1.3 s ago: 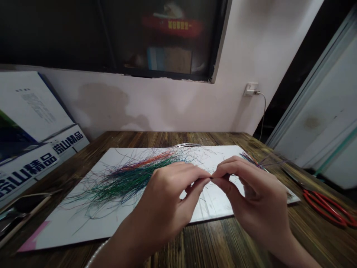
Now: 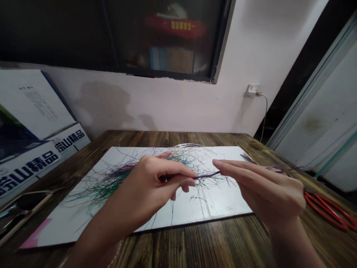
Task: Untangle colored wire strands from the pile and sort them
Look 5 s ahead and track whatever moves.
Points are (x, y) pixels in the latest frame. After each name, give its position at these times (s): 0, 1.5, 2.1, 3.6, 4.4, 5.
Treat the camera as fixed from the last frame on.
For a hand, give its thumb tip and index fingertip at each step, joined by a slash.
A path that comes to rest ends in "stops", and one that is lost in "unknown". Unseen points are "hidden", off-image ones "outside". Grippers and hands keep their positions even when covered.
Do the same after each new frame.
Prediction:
bundle of purple wire strands: (215, 173) (208, 161) (205, 157) (206, 176) stops
left hand: (193, 182)/(200, 186) (167, 172)/(171, 180) (164, 165)/(166, 175) (208, 170)/(207, 175) (202, 160)/(200, 163) (204, 170)/(199, 165)
right hand: (239, 173)/(219, 167) (246, 159)/(234, 152) (245, 155)/(234, 153) (203, 182)/(202, 192) (207, 173)/(210, 178) (210, 170)/(209, 178)

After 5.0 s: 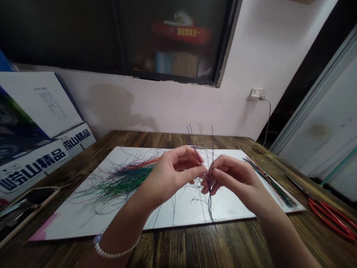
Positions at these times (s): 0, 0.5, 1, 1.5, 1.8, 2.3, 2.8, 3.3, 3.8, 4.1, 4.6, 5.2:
bundle of purple wire strands: (209, 179) (208, 177) (208, 176) (207, 180) (202, 181) (197, 196) (197, 198) (197, 199) (198, 205) (200, 206) (203, 207) (205, 211)
left hand: (207, 171)/(202, 166) (207, 167)/(206, 167) (206, 166)/(205, 165) (203, 159)/(207, 163) (204, 160)/(208, 158) (212, 173)/(214, 183) (214, 177)/(216, 183) (215, 178)/(215, 188) (219, 184)/(217, 192) (222, 179)/(220, 189) (226, 180)/(224, 191) (231, 182)/(226, 191)
right hand: (213, 171)/(212, 179) (211, 174)/(211, 179) (210, 173)/(210, 176) (203, 185)/(207, 180) (199, 193)/(205, 188) (213, 189)/(220, 138) (216, 187)/(209, 155) (216, 176)/(210, 157) (216, 181)/(219, 177) (217, 177)/(221, 172) (219, 177)/(219, 167) (223, 175)/(227, 177)

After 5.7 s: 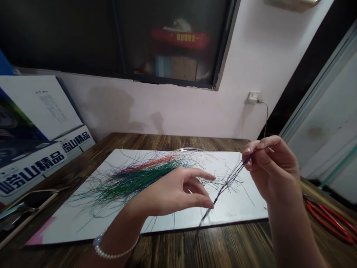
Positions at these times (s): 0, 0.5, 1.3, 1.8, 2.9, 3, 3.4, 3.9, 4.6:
bundle of purple wire strands: (222, 189) (204, 158) (208, 176) (207, 176) (210, 183) (209, 182) (209, 182) (205, 177) (205, 172)
left hand: (218, 206)/(217, 178) (191, 166)/(195, 167) (197, 177)/(206, 177) (200, 181)/(208, 179) (205, 186)/(206, 203) (205, 185)/(204, 203) (205, 185)/(209, 203) (201, 177)/(199, 195) (201, 174)/(202, 179)
right hand: (256, 151)/(262, 152) (257, 148)/(272, 135) (221, 173)/(210, 172) (213, 182)/(209, 175) (218, 185)/(212, 183) (218, 184)/(211, 182) (218, 185)/(210, 183) (214, 180)/(207, 174) (213, 179)/(207, 174)

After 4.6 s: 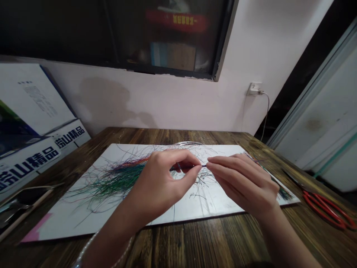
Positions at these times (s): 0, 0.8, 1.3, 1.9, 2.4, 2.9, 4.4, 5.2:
bundle of purple wire strands: (204, 166) (206, 173) (206, 175) (210, 172) (214, 174) (206, 168) (200, 164) (200, 152)
left hand: (200, 168)/(202, 174) (202, 174)/(206, 183) (203, 176)/(205, 189) (207, 176)/(207, 182) (206, 178)/(204, 186) (203, 171)/(207, 172) (178, 159)/(187, 163) (174, 152)/(181, 152)
right hand: (213, 173)/(207, 168) (215, 179)/(209, 171) (216, 178)/(207, 175) (221, 173)/(211, 175) (226, 176)/(212, 178) (212, 171)/(208, 168) (228, 165)/(210, 168) (236, 156)/(222, 156)

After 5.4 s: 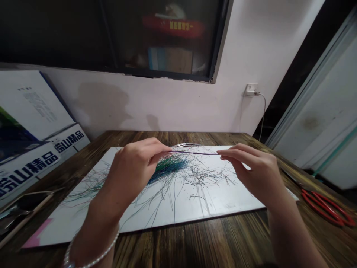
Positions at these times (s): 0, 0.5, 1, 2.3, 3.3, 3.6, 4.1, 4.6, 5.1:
bundle of purple wire strands: (195, 153) (195, 156) (194, 151) (191, 143) (187, 143) (188, 146) (214, 201) (215, 203) (215, 199)
left hand: (168, 153)/(172, 154) (164, 153)/(172, 155) (156, 152)/(163, 151) (145, 141)/(150, 141) (135, 138)/(146, 138) (151, 142)/(156, 145) (200, 176)/(201, 180) (205, 178)/(208, 180) (203, 169)/(200, 172)
right hand: (229, 155)/(217, 156) (236, 158)/(217, 158) (237, 154)/(222, 154) (240, 147)/(234, 147) (239, 152)/(229, 154) (248, 140)/(244, 141) (208, 191)/(206, 188) (210, 195)/(213, 189) (214, 179)/(218, 182)

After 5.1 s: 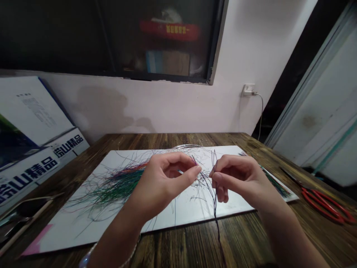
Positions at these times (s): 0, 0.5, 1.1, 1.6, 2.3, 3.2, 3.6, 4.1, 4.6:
bundle of purple wire strands: (214, 201) (204, 200) (204, 204) (204, 207) (204, 213) (201, 195) (203, 193) (209, 176) (211, 175)
left hand: (202, 171)/(199, 174) (197, 160)/(193, 164) (195, 156)/(194, 155) (198, 160)/(199, 150) (212, 178)/(215, 179) (213, 188)/(213, 180) (212, 186)/(213, 188) (211, 187)/(214, 191) (210, 184)/(213, 193)
right hand: (212, 181)/(216, 183) (220, 169)/(224, 167) (221, 165)/(214, 147) (219, 167)/(212, 146) (214, 184)/(201, 157) (222, 162)/(220, 142) (215, 169)/(221, 167) (221, 166)/(220, 166) (236, 156)/(228, 165)

